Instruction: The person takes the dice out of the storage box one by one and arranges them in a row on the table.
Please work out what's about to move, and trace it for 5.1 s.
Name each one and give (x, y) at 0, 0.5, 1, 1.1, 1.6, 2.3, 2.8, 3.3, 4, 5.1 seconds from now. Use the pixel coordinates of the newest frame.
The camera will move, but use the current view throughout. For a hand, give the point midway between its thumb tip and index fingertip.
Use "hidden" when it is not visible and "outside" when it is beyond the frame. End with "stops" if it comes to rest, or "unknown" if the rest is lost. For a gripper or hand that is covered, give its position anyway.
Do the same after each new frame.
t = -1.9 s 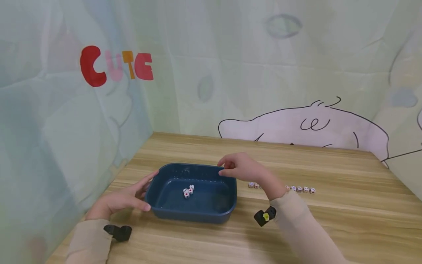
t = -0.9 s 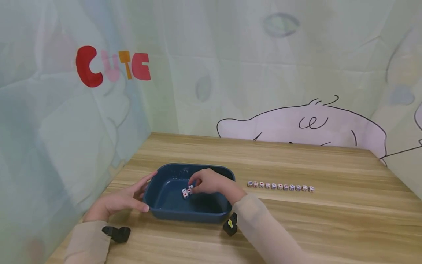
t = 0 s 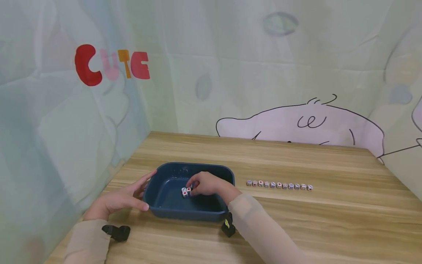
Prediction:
small white die: (189, 190) (191, 192) (191, 187) (194, 184) (225, 175) (283, 175) (313, 181) (318, 185) (317, 188) hidden
right hand: (182, 191) (183, 193) (184, 187) (186, 185) (216, 176) (273, 176) (300, 181) (307, 184) (305, 187) (255, 167)

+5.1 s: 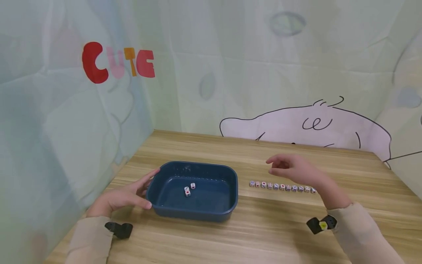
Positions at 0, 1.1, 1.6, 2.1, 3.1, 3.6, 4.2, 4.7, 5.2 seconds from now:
small white die: (193, 186) (193, 186) (193, 186) (193, 185) (194, 186) (193, 187) (199, 179) (230, 173) (272, 169)
right hand: (259, 168) (194, 178) (186, 183) (186, 185) (187, 187) (187, 187) (192, 179) (222, 174) (263, 170)

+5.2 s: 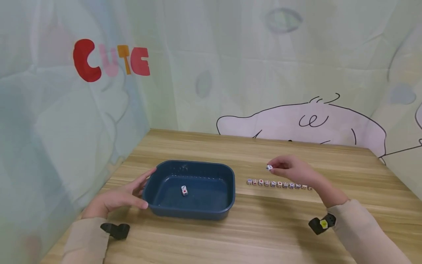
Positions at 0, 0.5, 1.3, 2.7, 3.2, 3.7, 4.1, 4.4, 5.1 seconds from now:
small white die: (269, 167) (303, 171) (326, 184) (325, 188) stops
right hand: (260, 169) (292, 171) (316, 184) (316, 186) (296, 166) (253, 158) (221, 168) (198, 179) (180, 188)

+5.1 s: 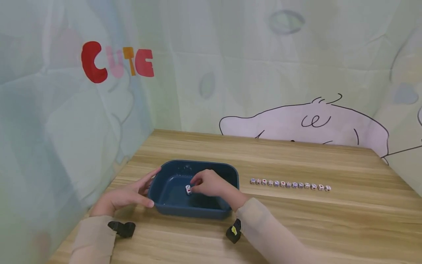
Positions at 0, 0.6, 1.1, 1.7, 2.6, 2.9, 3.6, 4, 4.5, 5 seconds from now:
small white die: (189, 191) (189, 191) (189, 191) (190, 188) (195, 180) (208, 172) (277, 165) (306, 172) (332, 177) (335, 187)
right hand: (183, 187) (183, 189) (182, 190) (183, 190) (188, 181) (200, 174) (268, 167) (295, 173) (320, 178) (325, 187)

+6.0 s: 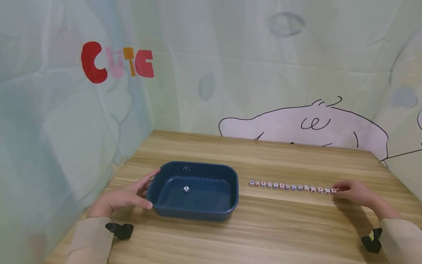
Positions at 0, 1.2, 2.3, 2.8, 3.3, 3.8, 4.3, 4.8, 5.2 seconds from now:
right hand: (325, 189) (275, 161) (197, 173) (182, 176) (179, 184) (178, 187) stops

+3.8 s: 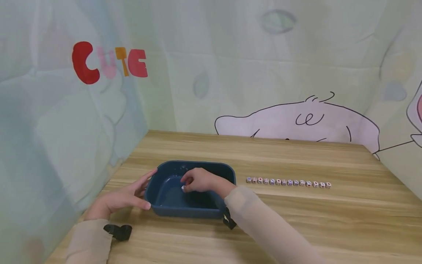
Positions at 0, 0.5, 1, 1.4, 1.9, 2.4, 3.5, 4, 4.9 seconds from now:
small white die: (183, 188) (183, 187) (185, 190) (185, 187) (189, 180) (223, 173) (317, 161) (333, 173) (335, 185)
right hand: (175, 186) (176, 188) (177, 190) (177, 187) (182, 181) (214, 174) (305, 162) (321, 174) (324, 184)

